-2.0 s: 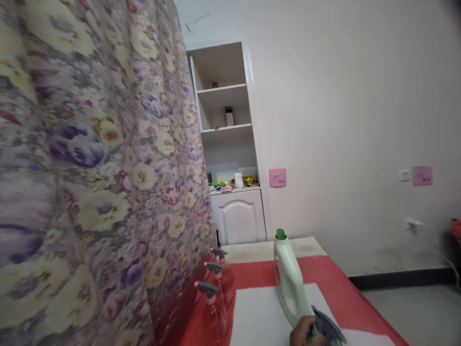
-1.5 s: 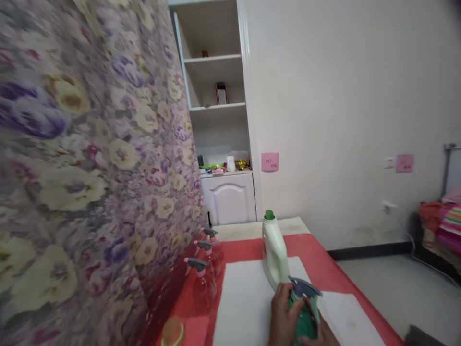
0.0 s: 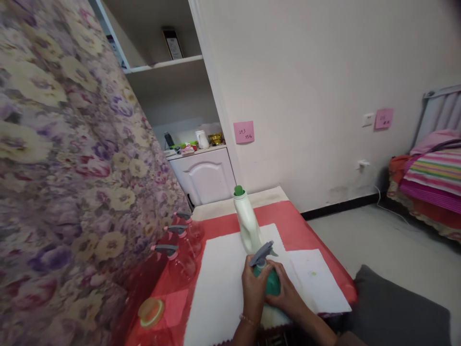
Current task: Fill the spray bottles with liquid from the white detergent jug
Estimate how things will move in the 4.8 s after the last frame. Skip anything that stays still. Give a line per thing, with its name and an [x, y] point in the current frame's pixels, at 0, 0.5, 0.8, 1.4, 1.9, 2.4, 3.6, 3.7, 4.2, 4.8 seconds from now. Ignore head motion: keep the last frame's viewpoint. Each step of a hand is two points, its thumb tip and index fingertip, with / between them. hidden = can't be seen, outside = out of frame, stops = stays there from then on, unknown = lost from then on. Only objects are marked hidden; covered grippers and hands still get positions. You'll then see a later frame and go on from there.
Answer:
left hand: [270, 264]/[264, 260] [266, 267]/[260, 262] [266, 267]/[264, 260] [264, 276]/[258, 257] [259, 272]/[257, 255] [261, 255]/[261, 255] stops
right hand: [265, 295]/[266, 262] [266, 297]/[265, 262] [269, 286]/[267, 257] [261, 265]/[256, 264] [266, 269]/[256, 263] [265, 270]/[259, 262] [261, 267]/[264, 264] [261, 268]/[262, 261] [259, 269]/[259, 261] [261, 267]/[264, 262]

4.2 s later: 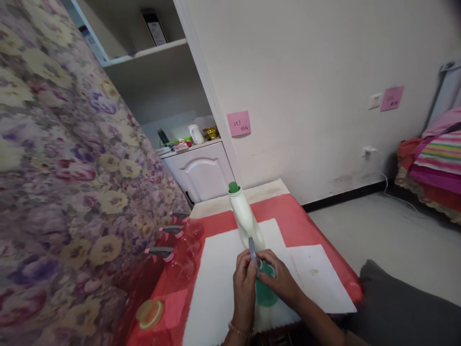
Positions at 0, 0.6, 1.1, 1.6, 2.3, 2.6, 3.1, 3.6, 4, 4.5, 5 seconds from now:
green spray bottle: [266, 291] [266, 290] [266, 290] [266, 290] [267, 290] [267, 290] [266, 290] [264, 283] [273, 280] [275, 277] [273, 276]
grey and green spray head: [253, 254] [254, 253] [253, 252] [254, 252] [254, 251] [254, 252] [254, 252] [254, 255] [261, 251] [265, 251] [267, 251]
left hand: [255, 258]/[259, 255] [256, 259]/[260, 260] [257, 260]/[260, 258] [256, 258]/[259, 260] [257, 258]/[259, 260] [257, 258]/[259, 258] [257, 258]/[259, 257] [252, 269]/[259, 265] [257, 285]/[260, 277] [265, 290]/[263, 277] [243, 281]/[244, 273]
right hand: [255, 271]/[255, 262] [257, 269]/[260, 264] [256, 272]/[258, 260] [257, 271]/[256, 265] [258, 271]/[255, 265] [257, 271]/[255, 262] [258, 273]/[256, 265] [264, 302]/[262, 261] [287, 281]/[268, 258] [293, 282]/[279, 258] [273, 290]/[278, 255]

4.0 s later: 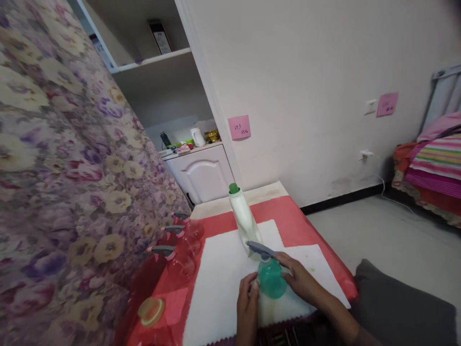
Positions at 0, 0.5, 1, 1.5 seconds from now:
left hand: [256, 282]/[259, 275] [264, 287]/[262, 275] [242, 279]/[243, 272] [226, 284]/[225, 274]
right hand: [285, 278]/[267, 257] [290, 280]/[277, 257] [271, 288]/[276, 254] [270, 285]/[276, 256]

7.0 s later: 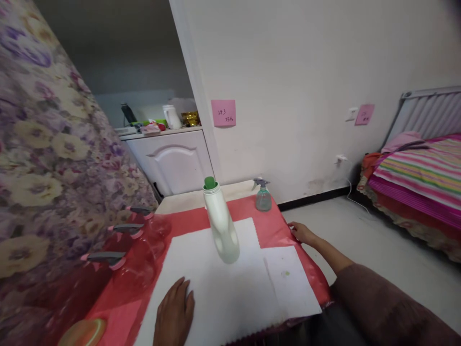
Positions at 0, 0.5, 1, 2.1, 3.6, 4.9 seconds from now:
clear pink spray bottle: [133, 274] [133, 274] [133, 274] [133, 274] [127, 290] [243, 312]
grey and pink spray head: [105, 258] [105, 258] [105, 258] [105, 258] [98, 276] [230, 283]
left hand: [191, 294]/[189, 282] [191, 293]/[189, 281] [191, 293]/[190, 281] [191, 294]/[192, 283] [149, 279]/[131, 277] [241, 294]/[239, 284]
right hand: [286, 230]/[286, 227] [285, 234]/[286, 235] [300, 236]/[303, 242] [300, 253]/[313, 265] [249, 340]/[232, 330] [242, 328]/[234, 281]

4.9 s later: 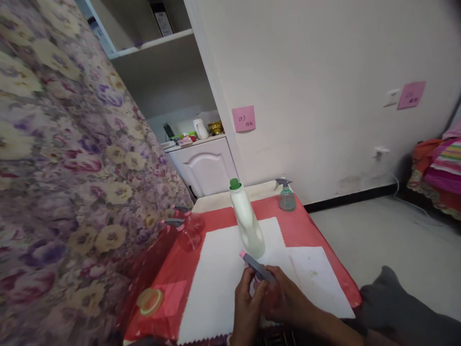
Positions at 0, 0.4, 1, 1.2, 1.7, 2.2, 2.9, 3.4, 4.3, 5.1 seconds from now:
grey and pink spray head: [256, 267] [259, 268] [260, 264] [257, 263] [258, 262] [262, 259] [262, 256] [264, 256] [261, 256] [262, 264]
left hand: [267, 280]/[265, 271] [269, 280]/[265, 272] [257, 275]/[258, 264] [265, 274]/[263, 269] [262, 273]/[264, 272] [267, 269]/[269, 272] [267, 268]/[268, 272] [267, 267]/[269, 272] [265, 266]/[267, 272] [257, 271]/[267, 264]
right hand: [270, 310]/[260, 269] [265, 305]/[257, 271] [269, 291]/[258, 271] [266, 296]/[261, 267] [268, 289]/[264, 269] [262, 277]/[267, 273] [265, 281]/[262, 273] [266, 278]/[266, 271] [265, 281]/[264, 273] [271, 304]/[259, 279]

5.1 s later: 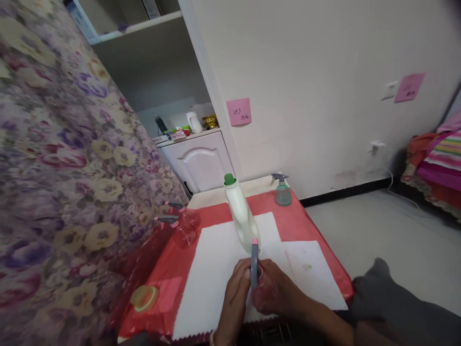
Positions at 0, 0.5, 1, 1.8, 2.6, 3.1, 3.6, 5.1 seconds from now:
clear pink spray bottle: [264, 295] [264, 295] [264, 294] [263, 296] [261, 298] [257, 284] hidden [226, 280]
grey and pink spray head: [255, 261] [252, 263] [243, 260] [210, 281] [202, 268] [198, 273] stops
left hand: [250, 269]/[260, 261] [259, 279]/[257, 265] [255, 272]/[250, 265] [223, 290]/[222, 271] [194, 280]/[200, 274] [187, 285]/[193, 270] [187, 285]/[191, 272] [186, 286]/[188, 274]

